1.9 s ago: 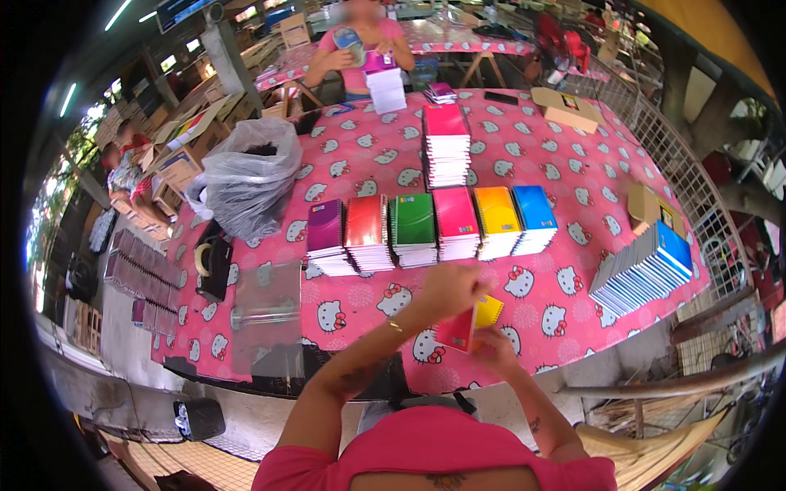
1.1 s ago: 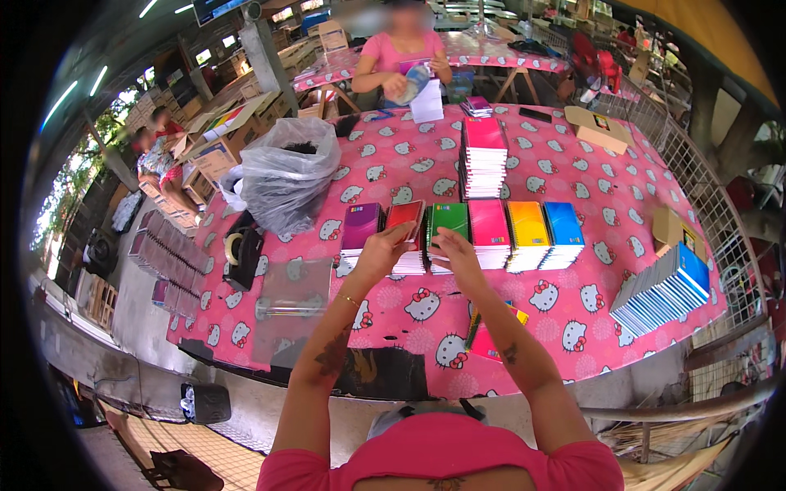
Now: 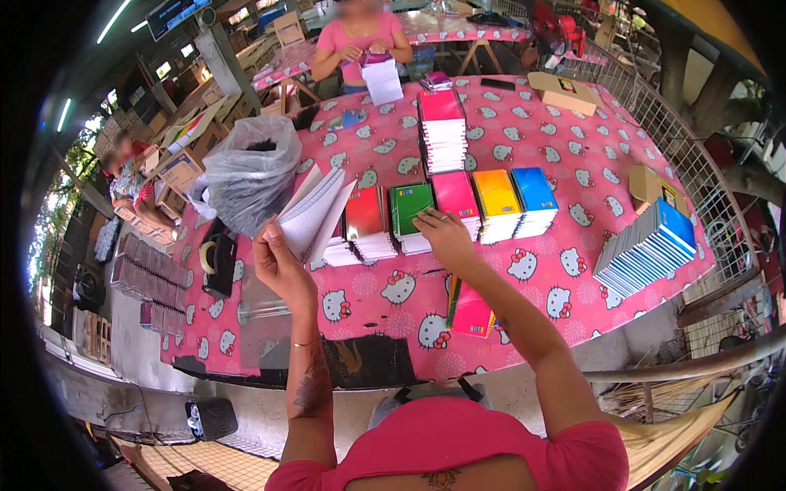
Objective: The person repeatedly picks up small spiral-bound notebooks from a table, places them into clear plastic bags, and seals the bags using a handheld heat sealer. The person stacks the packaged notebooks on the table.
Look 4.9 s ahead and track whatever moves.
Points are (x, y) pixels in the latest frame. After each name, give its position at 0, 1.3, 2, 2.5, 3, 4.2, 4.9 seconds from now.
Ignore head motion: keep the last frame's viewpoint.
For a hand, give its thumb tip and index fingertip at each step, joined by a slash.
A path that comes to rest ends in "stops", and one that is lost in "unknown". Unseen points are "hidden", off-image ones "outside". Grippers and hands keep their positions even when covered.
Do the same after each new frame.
purple spiral notebook: hidden (326, 216) (463, 299) (331, 327) hidden hidden hidden
blue spiral notebook: hidden hidden hidden hidden (264, 341) (268, 309) (265, 308)
green spiral notebook: (411, 207) (490, 298) hidden hidden hidden hidden hidden
red spiral notebook: (313, 215) (468, 302) hidden hidden hidden hidden hidden
left hand: (270, 230)/(278, 220) (323, 219)/(311, 226) (445, 305)/(436, 286) (334, 363)/(327, 347) (280, 345)/(262, 313) (264, 301)/(264, 315) (266, 361)/(262, 353)
right hand: (428, 239)/(417, 216) (482, 309)/(500, 288) (467, 297)/(473, 290) (343, 322)/(344, 314) (267, 347)/(282, 306) (287, 312)/(301, 313) (306, 363)/(305, 358)

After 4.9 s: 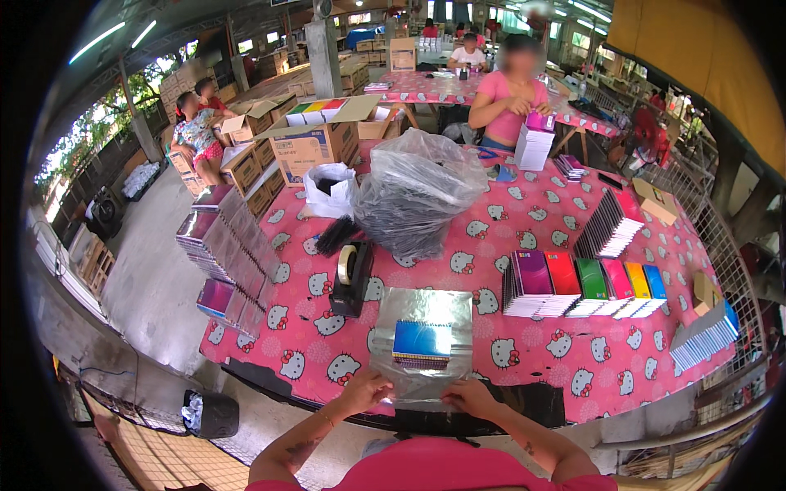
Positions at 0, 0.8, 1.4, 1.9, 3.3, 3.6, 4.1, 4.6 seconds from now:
left hand: (390, 394)/(390, 385) (384, 350)/(383, 346) (421, 300)/(419, 297) (425, 304)/(429, 289) (420, 357)/(430, 337) (423, 355)/(431, 340) (423, 352)/(425, 347) (431, 362)/(429, 349)
right hand: (445, 402)/(445, 397) (465, 365)/(465, 357) (410, 376)/(413, 353) (413, 374)/(413, 351) (451, 328)/(446, 304) (468, 340)/(466, 324) (427, 372)/(429, 353) (435, 363)/(432, 343)

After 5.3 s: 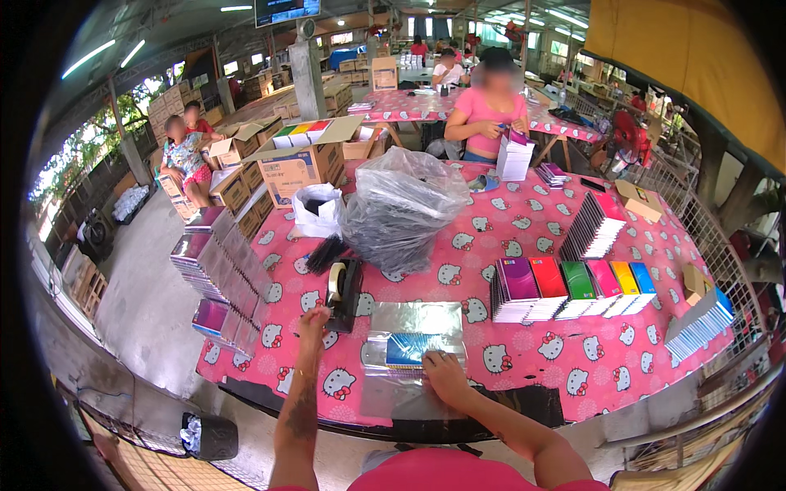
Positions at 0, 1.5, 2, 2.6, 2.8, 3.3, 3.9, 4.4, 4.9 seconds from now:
left hand: (326, 311)/(326, 311) (423, 375)/(424, 359) (331, 316)/(321, 305) (325, 324)/(324, 322) (378, 344)/(382, 335) (408, 340)/(413, 335) (404, 342)/(405, 325) (407, 363)/(407, 347) (412, 332)/(404, 319)
right hand: (430, 371)/(427, 361) (413, 337)/(418, 333) (424, 362)/(422, 344) (401, 368)/(403, 347) (395, 365)/(398, 346) (429, 381)/(423, 356) (423, 338)/(418, 326) (426, 360)/(423, 350) (423, 342)/(426, 322)

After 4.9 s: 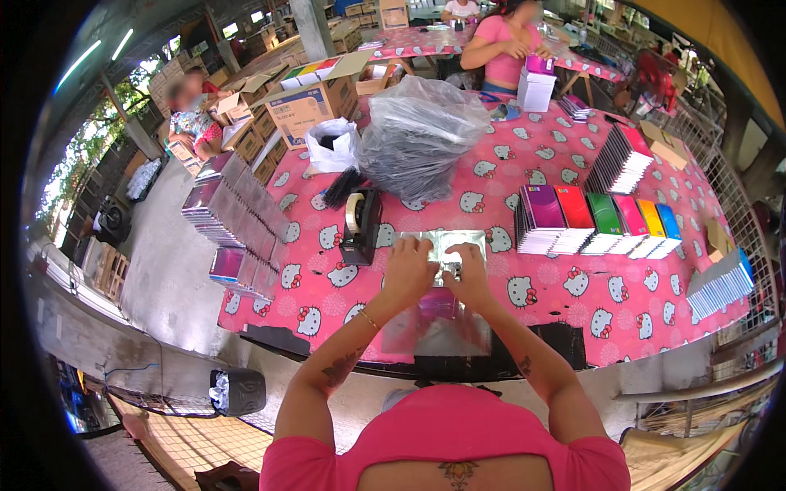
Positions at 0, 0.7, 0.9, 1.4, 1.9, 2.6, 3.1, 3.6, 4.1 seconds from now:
purple spiral notebook: (437, 301) (436, 300) (436, 301) (436, 301) (461, 292) (443, 313) stops
clear plastic wrapping sheet: (438, 285) (436, 286) (435, 286) (436, 286) (458, 283) (439, 296) (422, 295) (430, 297) (445, 295)
left hand: (435, 261)/(426, 247) (342, 256)/(340, 260) (392, 253)/(390, 248) (433, 261)/(432, 262) (451, 292)/(433, 263) (342, 244)/(335, 240) (335, 256)/(330, 254) (420, 286)/(428, 276) (455, 288)/(464, 272)
right hand: (447, 272)/(450, 250) (445, 273)/(452, 254) (445, 277)/(451, 256) (443, 280)/(453, 257) (444, 311)/(430, 309) (446, 297)/(446, 278) (430, 309)/(431, 292) (427, 310)/(432, 285) (449, 323)/(446, 297)

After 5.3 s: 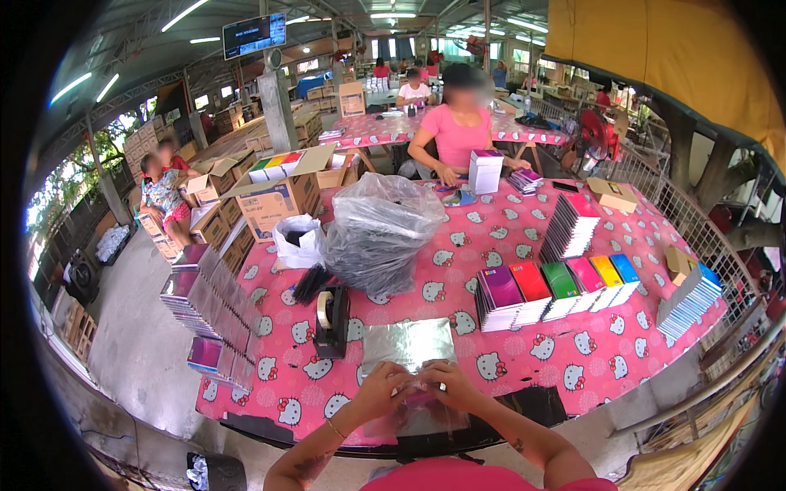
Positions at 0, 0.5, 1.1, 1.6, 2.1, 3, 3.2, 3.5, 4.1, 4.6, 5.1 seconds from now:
purple spiral notebook: (419, 395) (419, 390) (419, 390) (421, 390) (420, 387) (189, 353) (196, 342) stops
clear plastic wrapping sheet: (418, 383) (418, 377) (414, 380) (418, 380) (416, 377) (197, 358) (201, 347) stops
blue spiral notebook: (624, 268) (624, 268) (624, 268) (624, 268) (624, 268) (624, 268) (624, 268) (624, 268) (648, 300) (613, 355) hidden
yellow spiral notebook: (605, 270) (605, 270) (605, 270) (605, 270) (605, 270) (605, 270) (605, 270) (605, 270) (616, 264) (612, 346) (612, 346)
pink spiral notebook: (585, 274) (585, 274) (585, 274) (585, 274) (585, 274) (585, 274) (585, 274) (585, 274) (585, 274) (589, 273) (594, 368)
green spiral notebook: (559, 280) (559, 280) (559, 280) (559, 280) (559, 280) (559, 280) (559, 280) (559, 280) (559, 280) (559, 280) (608, 313)
left hand: (411, 394)/(410, 380) (414, 372)/(400, 361) (323, 343)/(321, 339) (309, 363)/(308, 367) (414, 359)/(406, 352) (185, 354)/(188, 374) (182, 346)/(182, 367) (460, 375)/(459, 352) (619, 284)/(624, 276) (574, 323)/(576, 304) (595, 312)/(600, 300)
right hand: (427, 388)/(420, 375) (422, 371)/(420, 356) (418, 367)/(418, 355) (424, 366)/(425, 355) (424, 365)/(422, 350) (424, 386)/(419, 379) (451, 390)/(448, 383) (554, 348)/(563, 332) (644, 316)/(644, 305) (596, 309)/(598, 287) (606, 355)/(601, 349)

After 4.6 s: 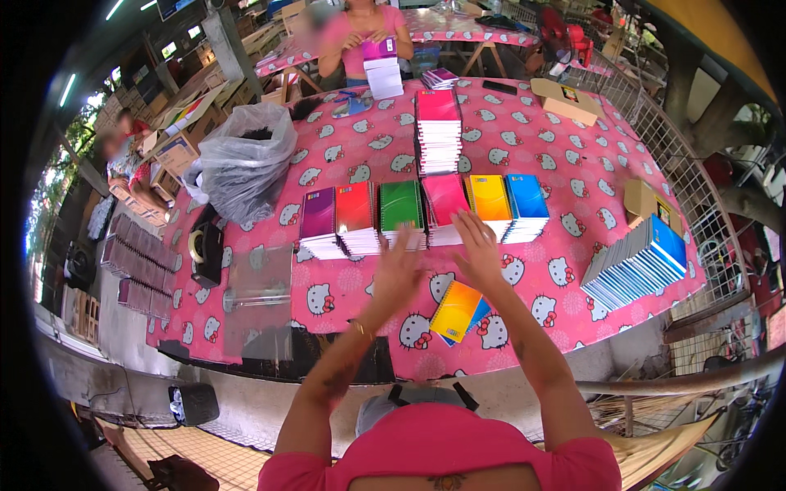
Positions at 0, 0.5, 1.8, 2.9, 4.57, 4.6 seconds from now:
pink spiral notebook: (446, 199) (464, 323) (495, 333) stops
green spiral notebook: (399, 205) (428, 267) (474, 318) stops
green spiral notebook: hidden (399, 207) (553, 264) (541, 309) (538, 312) (537, 315)
red spiral notebook: (355, 206) (355, 206) (459, 280) (438, 293) (462, 325) (462, 325)
red spiral notebook: hidden hidden (446, 271) (400, 280) (390, 282) (392, 285)
left hand: (421, 264)/(422, 239) (403, 263)/(409, 247) (433, 313)/(447, 297) (436, 297)/(429, 281) (385, 295)/(369, 276) (385, 296)/(369, 277)
right hand: (460, 248)/(456, 220) (488, 307)/(478, 300) (559, 291)/(563, 281) (549, 326)/(551, 317) stops

